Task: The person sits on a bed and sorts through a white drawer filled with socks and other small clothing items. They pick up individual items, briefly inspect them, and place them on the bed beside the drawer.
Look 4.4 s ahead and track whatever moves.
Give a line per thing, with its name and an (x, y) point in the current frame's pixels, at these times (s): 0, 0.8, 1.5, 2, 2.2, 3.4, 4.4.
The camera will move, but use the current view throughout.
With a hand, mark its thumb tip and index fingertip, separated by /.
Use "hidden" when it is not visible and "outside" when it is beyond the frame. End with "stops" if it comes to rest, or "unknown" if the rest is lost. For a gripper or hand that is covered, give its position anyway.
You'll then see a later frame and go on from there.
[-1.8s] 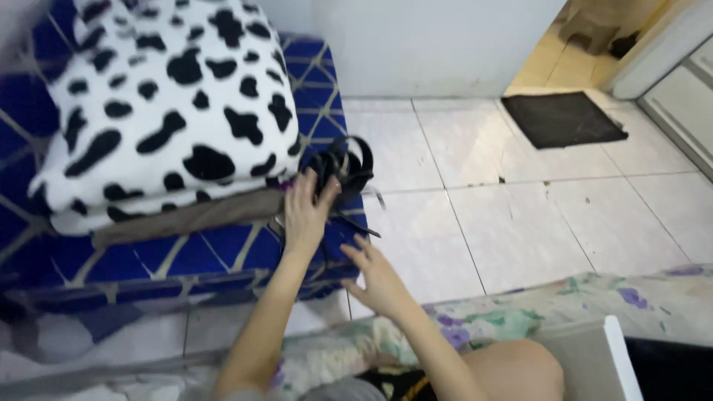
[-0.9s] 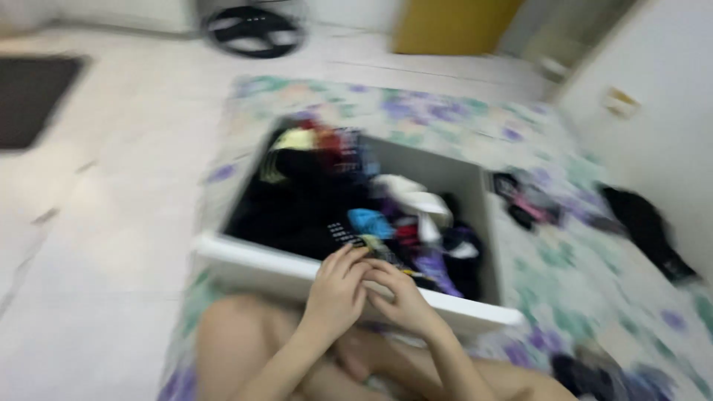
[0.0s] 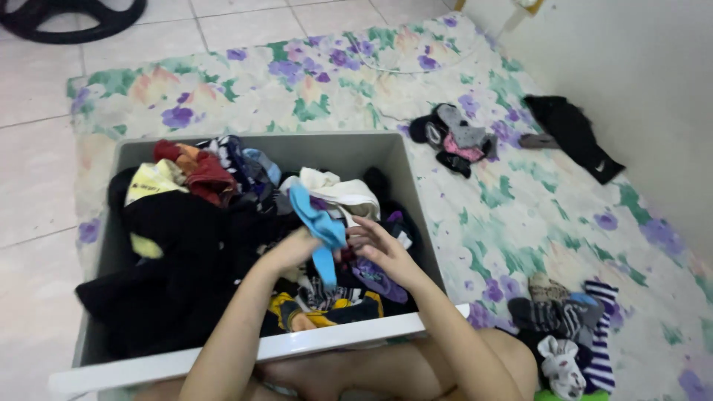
light blue ankle sock: (320, 226) (424, 148) stops
cream cloth: (338, 192) (338, 192) (342, 220) (380, 260) (351, 208) (301, 252) (575, 116)
white and gray fabric piece: hidden hidden hidden hidden (333, 279) hidden (330, 260)
left hand: (328, 233)/(339, 239) (290, 228)/(283, 209) (303, 221)/(284, 188) (272, 210)/(266, 199) (340, 186)/(335, 130) (267, 228)/(278, 210) (311, 236)/(310, 220)
right hand: (362, 251)/(355, 223) (387, 187)/(395, 168) (356, 222)/(339, 211) (444, 247)/(433, 218) (349, 248)/(374, 193) (332, 255)/(337, 214) (478, 182)/(470, 174)

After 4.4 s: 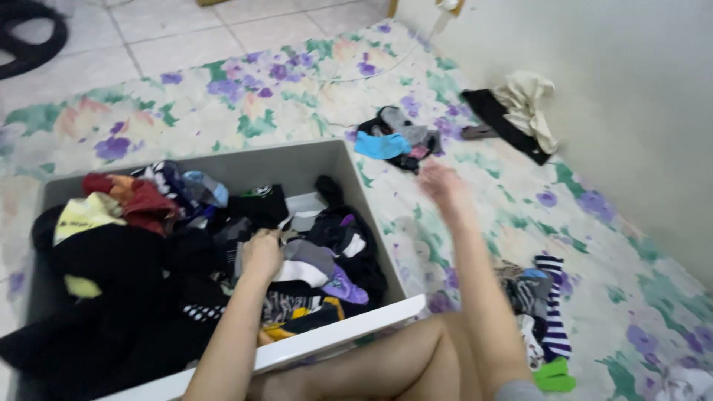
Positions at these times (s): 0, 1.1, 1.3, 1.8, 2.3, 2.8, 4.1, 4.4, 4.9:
white and gray fabric piece: (301, 265) (537, 133) stops
gray and purple sock: hidden (259, 212) (227, 206) (283, 213) (425, 135) stops
black and green soccer glove: (258, 204) (258, 204) (258, 204) (258, 204) (258, 204) (252, 195) (312, 216) (396, 219) (524, 192)
left hand: (282, 244)/(279, 228) (250, 207)/(242, 207) (217, 203)/(203, 199) (270, 212)/(259, 191) (263, 250)/(261, 248) (271, 245)/(251, 238) (278, 215)/(266, 194) (276, 223)/(258, 206) (294, 251)/(277, 238)
right hand: (436, 174)/(428, 167) (304, 247)/(309, 216) (305, 229)/(301, 222) (307, 216)/(307, 180) (336, 178)/(344, 163) (268, 197)/(265, 198) (335, 215)/(312, 185) (416, 213)/(394, 198) (525, 244)/(533, 233)

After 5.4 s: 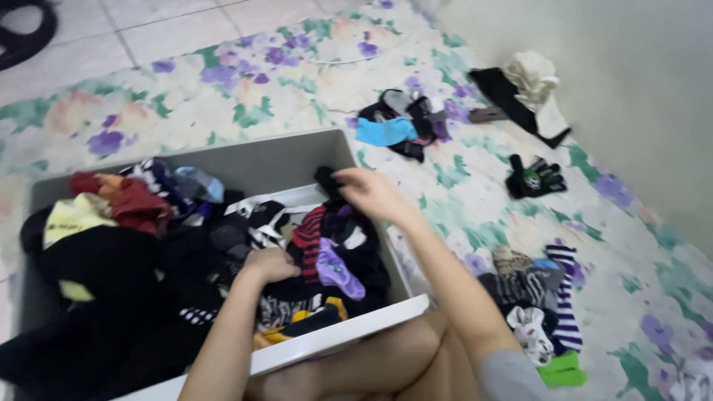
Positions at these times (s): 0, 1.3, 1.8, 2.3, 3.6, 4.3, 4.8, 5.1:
white cloth with long strap: (258, 219) (301, 241) (264, 290) (281, 261) (278, 261) (334, 218) (540, 80) (540, 80)
left hand: (297, 271)/(290, 268) (244, 206)/(265, 210) (199, 222)/(218, 237) (147, 256)/(177, 254) (238, 209)/(257, 229) (344, 265)/(339, 254) (346, 267)/(345, 259) (309, 236)/(308, 229)
right hand: (349, 192)/(342, 176) (355, 188)/(347, 179) (295, 303)/(279, 288) (357, 220)/(362, 238) (305, 256)/(305, 216) (337, 208)/(328, 214) (584, 156)/(569, 167) (457, 174)/(448, 168)

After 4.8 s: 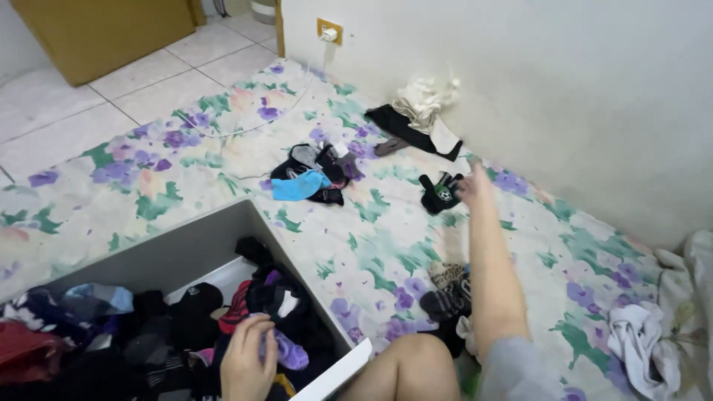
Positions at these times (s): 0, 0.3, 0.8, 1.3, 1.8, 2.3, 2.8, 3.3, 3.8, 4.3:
purple anime print cloth: (252, 354) (250, 351) (247, 345) (185, 314) outside outside outside outside outside outside
left hand: (272, 333)/(269, 325) (231, 310)/(229, 303) (233, 329)/(219, 306) (193, 298)/(211, 284) outside/(189, 330) outside unknown
right hand: (471, 158)/(465, 169) (369, 203)/(361, 199) (249, 292)/(249, 283) (212, 222)/(217, 212) (247, 236)/(246, 237) (252, 164)/(249, 156) (385, 378)/(379, 372) (274, 323)/(282, 300) (353, 314)/(348, 308) (367, 295)/(365, 284)

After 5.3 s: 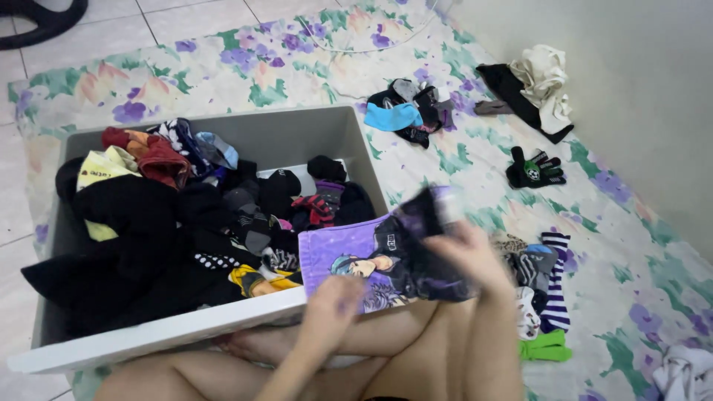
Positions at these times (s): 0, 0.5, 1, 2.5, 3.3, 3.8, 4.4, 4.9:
purple anime print cloth: (384, 258) (343, 263) (344, 260) (566, 347) stops
gray dotted sock with purple cuff: (329, 194) (329, 194) (329, 194) (329, 194) (315, 176) (360, 103) (403, 84) (403, 84)
red and black striped socks: (315, 209) (315, 209) (315, 209) (315, 209) (315, 209) (315, 209) (313, 170) (388, 165)
left hand: (353, 291)/(357, 283) (309, 237)/(297, 231) (331, 274)/(301, 243) (339, 207)/(340, 199) (329, 208)/(307, 173) (292, 179)/(297, 170) (317, 221)/(300, 183) (335, 236)/(340, 215)
right hand: (429, 245)/(429, 229) (320, 300)/(318, 267) (355, 281)/(376, 248) (381, 203)/(378, 189) (326, 167)/(326, 160) (370, 132)/(374, 135) (321, 175)/(313, 170) (407, 134)/(399, 125)

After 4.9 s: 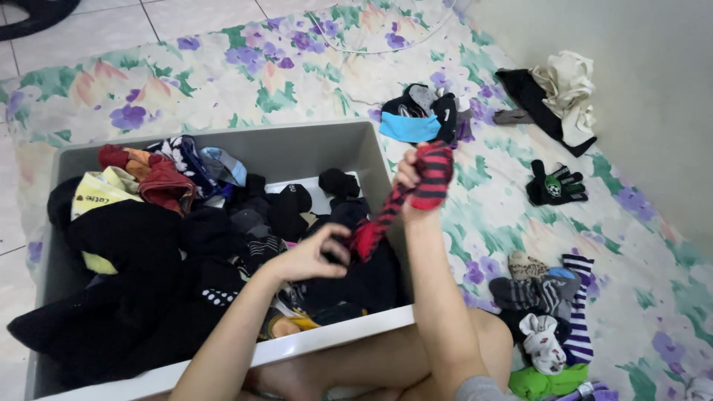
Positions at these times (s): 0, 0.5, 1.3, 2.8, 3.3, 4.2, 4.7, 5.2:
red and black striped socks: (407, 195) (360, 221) (545, 289) (522, 294) stops
long dark navy sock: (356, 278) (356, 278) (347, 240) (453, 119) stops
long dark navy sock: hidden hidden hidden (336, 254) (318, 231) (331, 196) (436, 115) (436, 115)
black and white patterned sock: (310, 289) (310, 289) (310, 289) (310, 289) (310, 289) (310, 289) (315, 257) (314, 228)
left hand: (343, 264)/(349, 240) (324, 229)/(324, 206) (312, 274)/(317, 247) (326, 249)/(325, 242) (304, 220)/(306, 207) (274, 201)/(294, 184) (313, 265)/(307, 238) (299, 224)/(303, 218)
right hand: (426, 156)/(418, 146) (381, 180)/(359, 203) (537, 251)/(573, 233) (344, 259)/(335, 239) (343, 242)/(338, 226) (386, 176)/(378, 171) (392, 168)/(397, 152) (321, 228)/(303, 209)

